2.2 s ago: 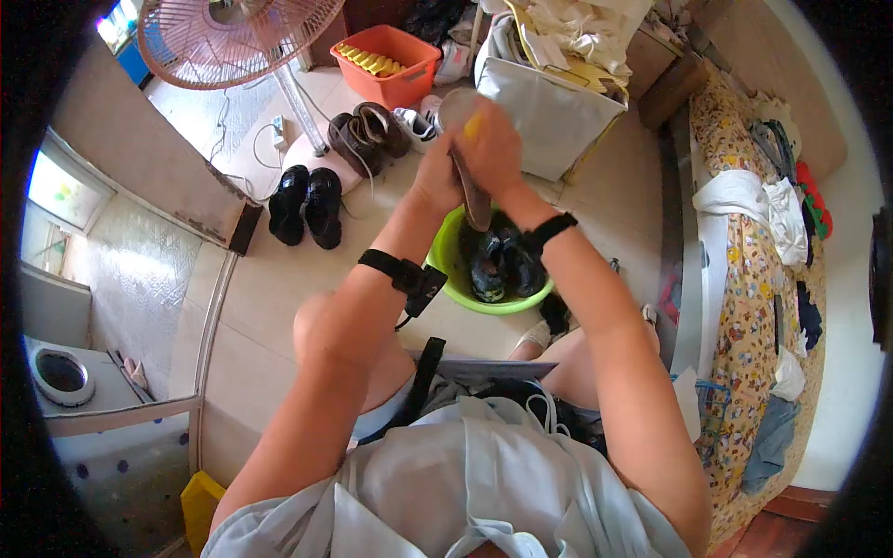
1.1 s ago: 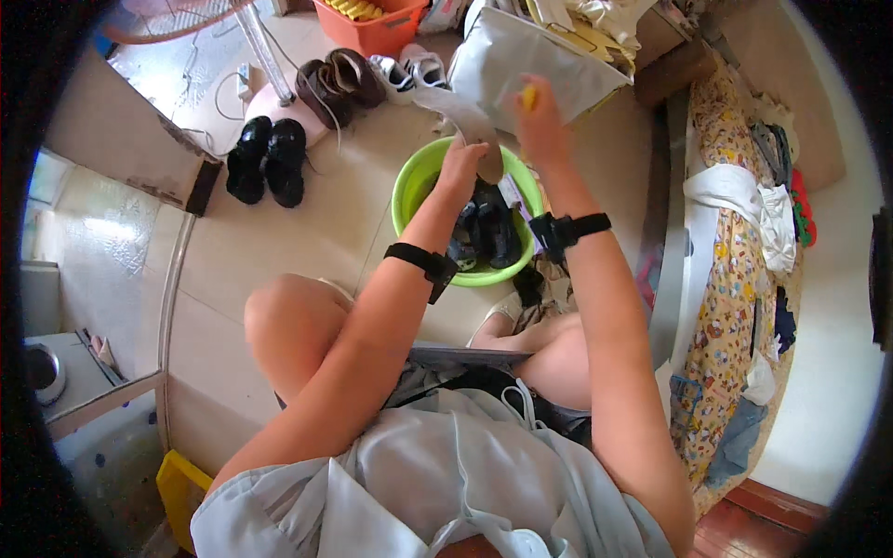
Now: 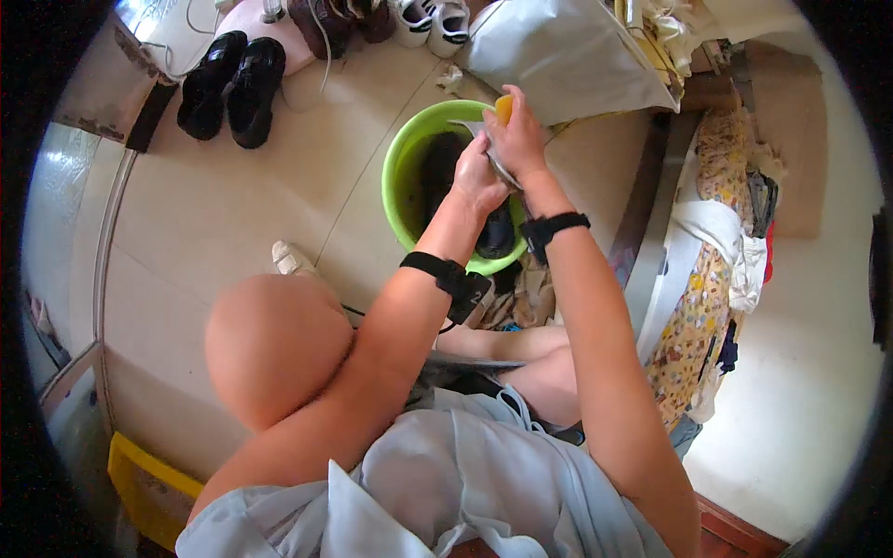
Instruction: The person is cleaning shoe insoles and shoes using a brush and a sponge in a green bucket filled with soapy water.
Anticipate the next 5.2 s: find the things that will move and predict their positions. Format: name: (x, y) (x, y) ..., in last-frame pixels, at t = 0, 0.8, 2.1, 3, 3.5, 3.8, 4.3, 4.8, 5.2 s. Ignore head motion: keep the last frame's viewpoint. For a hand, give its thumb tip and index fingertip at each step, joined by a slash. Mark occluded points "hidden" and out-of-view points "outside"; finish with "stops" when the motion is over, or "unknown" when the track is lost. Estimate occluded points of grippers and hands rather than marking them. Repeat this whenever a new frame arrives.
grey and tan shoe insole: (487, 146) (464, 123) (494, 143) (465, 126) (503, 134) (477, 139) (473, 127) (500, 145) (475, 170)
yellow soap bar: (504, 109) (481, 132) (426, 186) stops
purple scrub brush: hidden hidden (522, 179) (470, 143) (501, 112) (471, 173) (480, 154) (514, 108) (502, 163)
left hand: (487, 127)/(514, 119) (470, 116)/(494, 112) (473, 127)/(505, 127) (453, 129)/(482, 122) (500, 133)/(521, 133) (441, 124)/(481, 121) (460, 124)/(481, 118) (490, 135)/(508, 129) (443, 119)/(471, 113)
right hand: (484, 114)/(505, 88) (462, 135)/(477, 108) (523, 182)/(526, 164) (475, 155)/(477, 125) (501, 126)/(509, 98) (478, 191)/(478, 154) (490, 177)/(499, 139) (507, 124)/(527, 90) (492, 191)/(503, 145)

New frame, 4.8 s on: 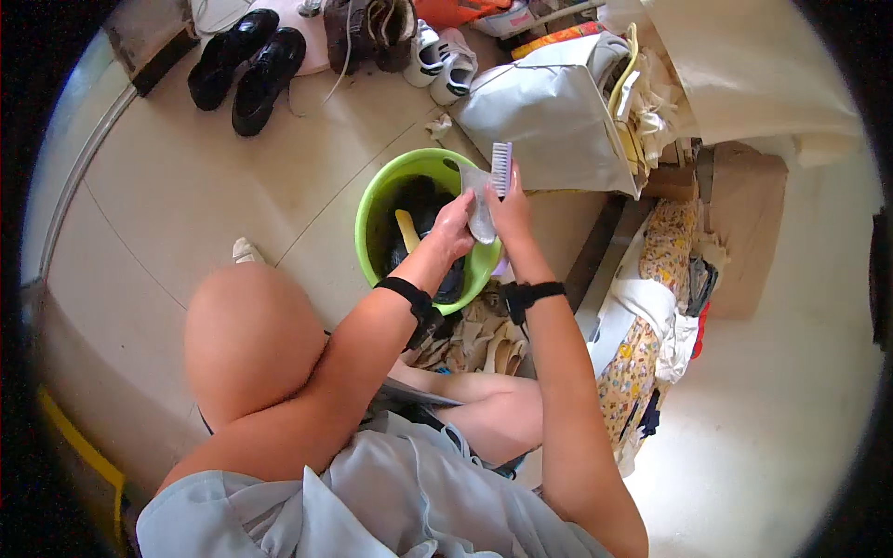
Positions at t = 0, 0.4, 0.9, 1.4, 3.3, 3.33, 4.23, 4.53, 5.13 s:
grey and tan shoe insole: (479, 202) (452, 220) (475, 246) (453, 232) (471, 224) (473, 217) (473, 191) (475, 215) (471, 211)
purple scrub brush: (501, 173) (479, 219) (483, 163) (455, 186) (497, 171) (503, 172) (462, 215) (487, 156) (504, 198)
left hand: (472, 192)/(488, 190) (436, 166)/(461, 168) (471, 175)/(497, 178) (433, 163)/(465, 164) (458, 181)/(481, 187) (456, 179)/(479, 185) (441, 161)/(478, 164) (468, 176)/(488, 179) (465, 193)/(465, 186)
right hand: (490, 185)/(515, 159) (463, 242)/(482, 203) (482, 177)/(491, 149) (459, 209)/(466, 175) (496, 187)/(509, 159) (499, 190)/(513, 163) (461, 239)/(471, 201) (482, 176)/(498, 152) (478, 210)/(497, 194)

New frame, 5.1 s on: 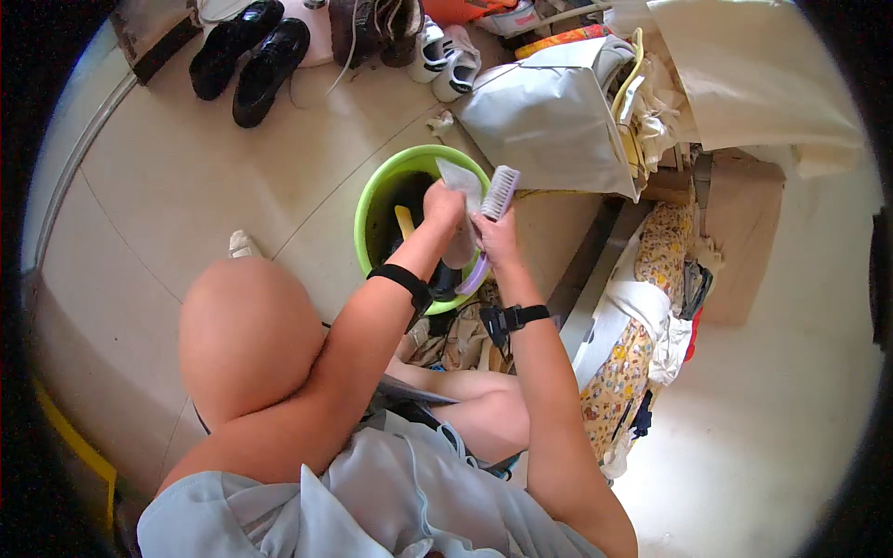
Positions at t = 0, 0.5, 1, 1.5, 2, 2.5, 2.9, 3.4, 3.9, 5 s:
grey and tan shoe insole: (465, 209) (463, 208) (459, 198) (459, 180) (475, 204) (444, 186) (473, 175) (489, 187) (469, 207) (464, 219)
purple scrub brush: (498, 197) (489, 159) (472, 192) (478, 191) (491, 162) (452, 240) (463, 174) (480, 191) (497, 179) (480, 171)
left hand: (460, 192)/(459, 185) (471, 186)/(469, 183) (457, 184)/(460, 177) (457, 171)/(460, 170) (472, 186)/(482, 183) (423, 162)/(462, 164) (452, 164)/(489, 168) (465, 173)/(498, 181) (462, 169)/(479, 163) (446, 163)/(470, 168)
right hand: (472, 209)/(491, 192) (488, 170)/(503, 149) (472, 206)/(487, 177) (480, 212)/(490, 178) (488, 189)/(500, 155) (463, 261)/(462, 224) (469, 205)/(469, 168) (480, 214)/(484, 177) (483, 194)/(510, 158) (479, 196)/(489, 161)

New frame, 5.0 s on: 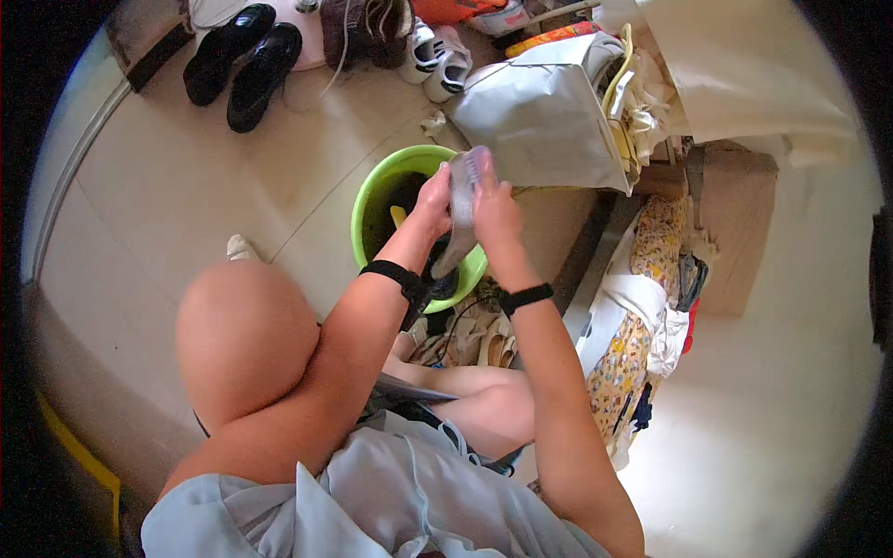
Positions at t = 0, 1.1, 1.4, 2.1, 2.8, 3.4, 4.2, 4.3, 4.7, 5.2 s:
grey and tan shoe insole: (462, 216) (438, 187) (460, 199) (452, 171) (428, 173) (463, 174) (428, 176) (430, 183) (463, 195) (438, 197)
purple scrub brush: (477, 167) (454, 202) (479, 157) (505, 176) (447, 218) (509, 197) (447, 205) (448, 217) (483, 209) (473, 214)
left hand: (443, 160)/(467, 164) (440, 173)/(447, 174) (458, 179)/(467, 182) (447, 164)/(462, 158) (397, 149)/(438, 151) (464, 171)/(478, 171) (423, 174)/(458, 180) (417, 174)/(455, 182) (461, 193)/(480, 193) (477, 201)/(487, 207)
right hand: (477, 193)/(485, 157) (458, 222)/(469, 187) (475, 177)/(489, 148) (500, 191)/(519, 159) (457, 241)/(457, 205) (473, 207)/(492, 189) (452, 230)/(460, 197) (454, 243)/(459, 208) (485, 232)/(495, 199) (471, 239)/(489, 203)

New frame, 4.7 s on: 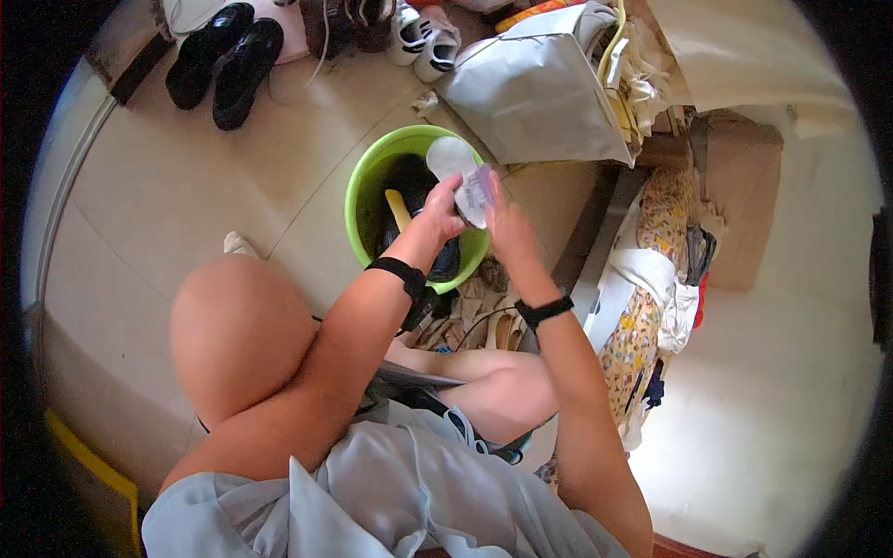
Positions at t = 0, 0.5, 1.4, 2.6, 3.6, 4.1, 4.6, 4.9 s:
grey and tan shoe insole: (462, 174) (436, 178) (446, 171) (454, 170) (427, 161) (450, 178) (473, 190) (469, 203)
purple scrub brush: (483, 187) (472, 193) (468, 157) (509, 122) (436, 185) (470, 127) (503, 175) (496, 195)
left hand: (459, 173)/(479, 171) (476, 180)/(487, 185) (464, 154)/(463, 138) (458, 157)/(461, 129) (415, 129)/(429, 133) (454, 138)/(457, 132) (474, 157)/(465, 128) (456, 142)/(452, 153)
right hand: (486, 210)/(494, 177) (471, 218)/(488, 181) (480, 184)/(487, 151) (509, 143)/(518, 111) (445, 197)/(452, 160) (468, 137)/(480, 115) (475, 204)/(478, 180) (471, 227)/(473, 202)

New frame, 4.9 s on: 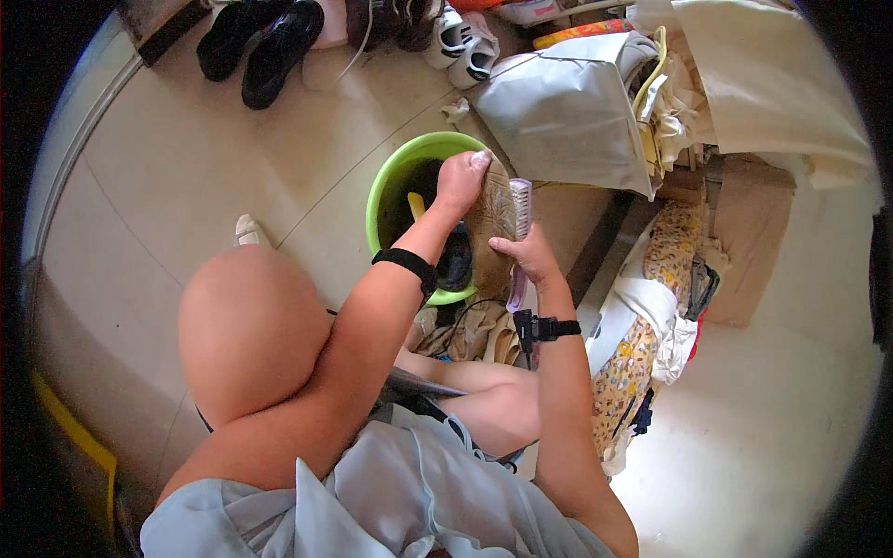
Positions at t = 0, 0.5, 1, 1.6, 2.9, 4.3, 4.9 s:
grey and tan shoe insole: (493, 216) (514, 210) (518, 224) (484, 172) (463, 184) (485, 180) (477, 196)
purple scrub brush: (520, 212) (554, 206) (566, 201) (490, 193) (516, 238) (524, 218) (520, 222)
left hand: (488, 155)/(481, 164) (496, 165)/(506, 178) (523, 209)/(530, 207) (482, 169)/(509, 169) (451, 161)/(474, 173) (490, 180)/(493, 176) (523, 212)/(527, 217)
right hand: (492, 241)/(496, 216) (517, 218)/(520, 207) (535, 202)/(535, 195) (486, 205)/(508, 202) (510, 255)/(529, 247) (514, 224)/(521, 230) (508, 241)/(519, 225)

